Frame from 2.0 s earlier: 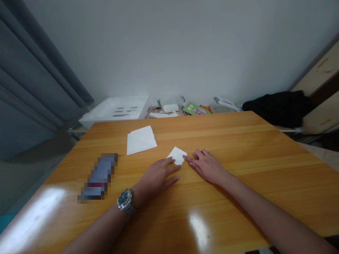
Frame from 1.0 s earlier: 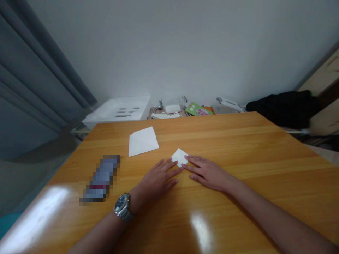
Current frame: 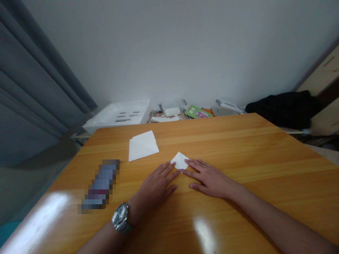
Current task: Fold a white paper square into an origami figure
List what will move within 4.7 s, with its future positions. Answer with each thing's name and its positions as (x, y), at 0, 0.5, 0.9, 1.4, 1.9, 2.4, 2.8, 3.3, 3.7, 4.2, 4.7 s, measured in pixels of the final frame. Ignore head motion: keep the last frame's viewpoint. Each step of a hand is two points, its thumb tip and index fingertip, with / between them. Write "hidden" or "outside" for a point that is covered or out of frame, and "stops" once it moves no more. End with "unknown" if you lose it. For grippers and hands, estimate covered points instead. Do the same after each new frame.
small folded white paper: (180, 162) (181, 161) (180, 161) (180, 162) (180, 162) (181, 161) (182, 164) (180, 169) stops
left hand: (175, 186)/(181, 171) (176, 188)/(182, 171) (177, 188)/(182, 173) (179, 189)/(183, 174) (180, 188)/(183, 174) (178, 181)/(181, 168) (178, 179)/(178, 164) (178, 179)/(180, 166) (181, 181)/(181, 167) (179, 178)/(179, 166) (177, 175)/(179, 167)
right hand: (191, 187)/(182, 170) (192, 185)/(182, 170) (192, 184)/(184, 166) (193, 179)/(188, 163) (195, 172)/(190, 160) (194, 177)/(188, 168) (192, 188)/(183, 174) (191, 182)/(183, 169) (191, 183)/(183, 171) (191, 187)/(182, 176) (190, 177)/(183, 171)

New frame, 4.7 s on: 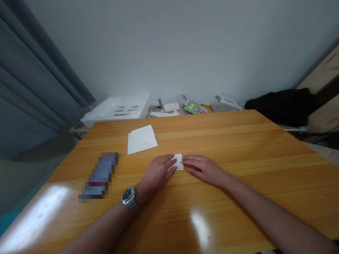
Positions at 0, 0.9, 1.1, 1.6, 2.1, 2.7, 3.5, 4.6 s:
small folded white paper: (176, 162) (184, 166) (186, 168) stops
left hand: (175, 168)/(177, 161) (181, 178)/(184, 169) (183, 181)/(187, 171) (186, 185)/(189, 173) (185, 187)/(190, 174) (184, 186)/(188, 175) (184, 187)/(191, 177) (184, 195)/(191, 183)
right hand: (188, 170)/(181, 164) (192, 166)/(190, 168) (193, 165)/(191, 167) (191, 163)/(192, 162) stops

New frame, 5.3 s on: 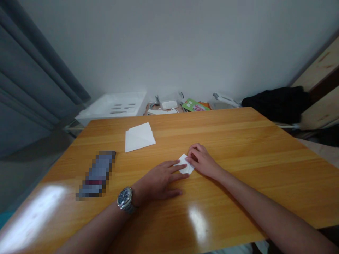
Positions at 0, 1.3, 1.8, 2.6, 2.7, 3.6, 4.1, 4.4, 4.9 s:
small folded white paper: (185, 165) (183, 162) (183, 162) (184, 162) (184, 162) (183, 162) (180, 158) (178, 157) (178, 160)
left hand: (181, 195)/(189, 177) (181, 193)/(187, 173) (180, 195)/(188, 176) (181, 195)/(188, 175) (181, 195)/(188, 175) (181, 191)/(188, 176) (181, 183)/(188, 167) (181, 180)/(186, 166) (177, 172)/(178, 160)
right hand: (188, 158)/(190, 158) (188, 156)/(191, 154) (189, 154)/(191, 155) (186, 165)/(192, 157) (186, 161)/(192, 157) (189, 154)/(192, 154) (190, 154)/(189, 152) (189, 161)/(182, 159) (188, 163)/(181, 162)

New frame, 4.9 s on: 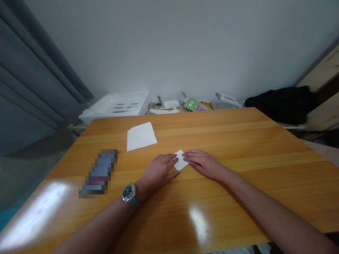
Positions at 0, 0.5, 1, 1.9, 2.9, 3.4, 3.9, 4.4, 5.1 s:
left hand: (178, 172)/(179, 160) (177, 166)/(178, 162) (181, 171)/(179, 164) (177, 164)/(177, 163) (184, 183)/(189, 167) (185, 184)/(190, 167) stops
right hand: (190, 162)/(182, 162) (187, 167)/(183, 165) (187, 166)/(185, 167) (186, 164)/(182, 164) (189, 163)/(183, 156) stops

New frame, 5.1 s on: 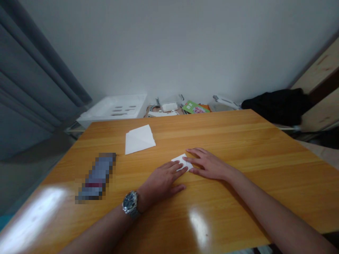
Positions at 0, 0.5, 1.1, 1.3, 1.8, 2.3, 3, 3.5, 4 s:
right hand: (191, 171)/(184, 160) (191, 170)/(184, 159) (189, 161)/(183, 152) (188, 160)/(183, 152) (187, 165)/(183, 152) (187, 162)/(183, 151) (190, 152)/(184, 147) (186, 159)/(185, 147) (187, 155)/(186, 145)

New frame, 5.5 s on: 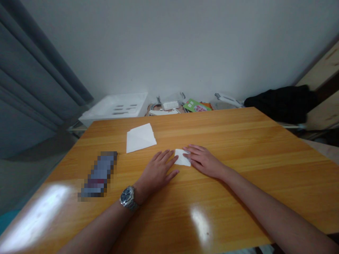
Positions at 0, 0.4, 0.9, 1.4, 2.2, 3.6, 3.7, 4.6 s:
small folded white paper: (183, 157) (182, 158) (180, 159) (178, 160) (178, 162) (181, 160) (181, 159) (186, 165)
left hand: (178, 171)/(179, 157) (178, 172)/(179, 157) (180, 173)/(181, 162) (179, 173)/(179, 162) (177, 170)/(179, 162) (176, 165)/(179, 156) (176, 165)/(178, 152) (181, 179)/(188, 168)
right hand: (191, 160)/(183, 156) (191, 163)/(182, 158) (190, 163)/(184, 160) (189, 165)/(185, 165) (188, 166)/(184, 165) (189, 160)/(187, 160) (190, 159)/(188, 159) (190, 158)/(186, 156)

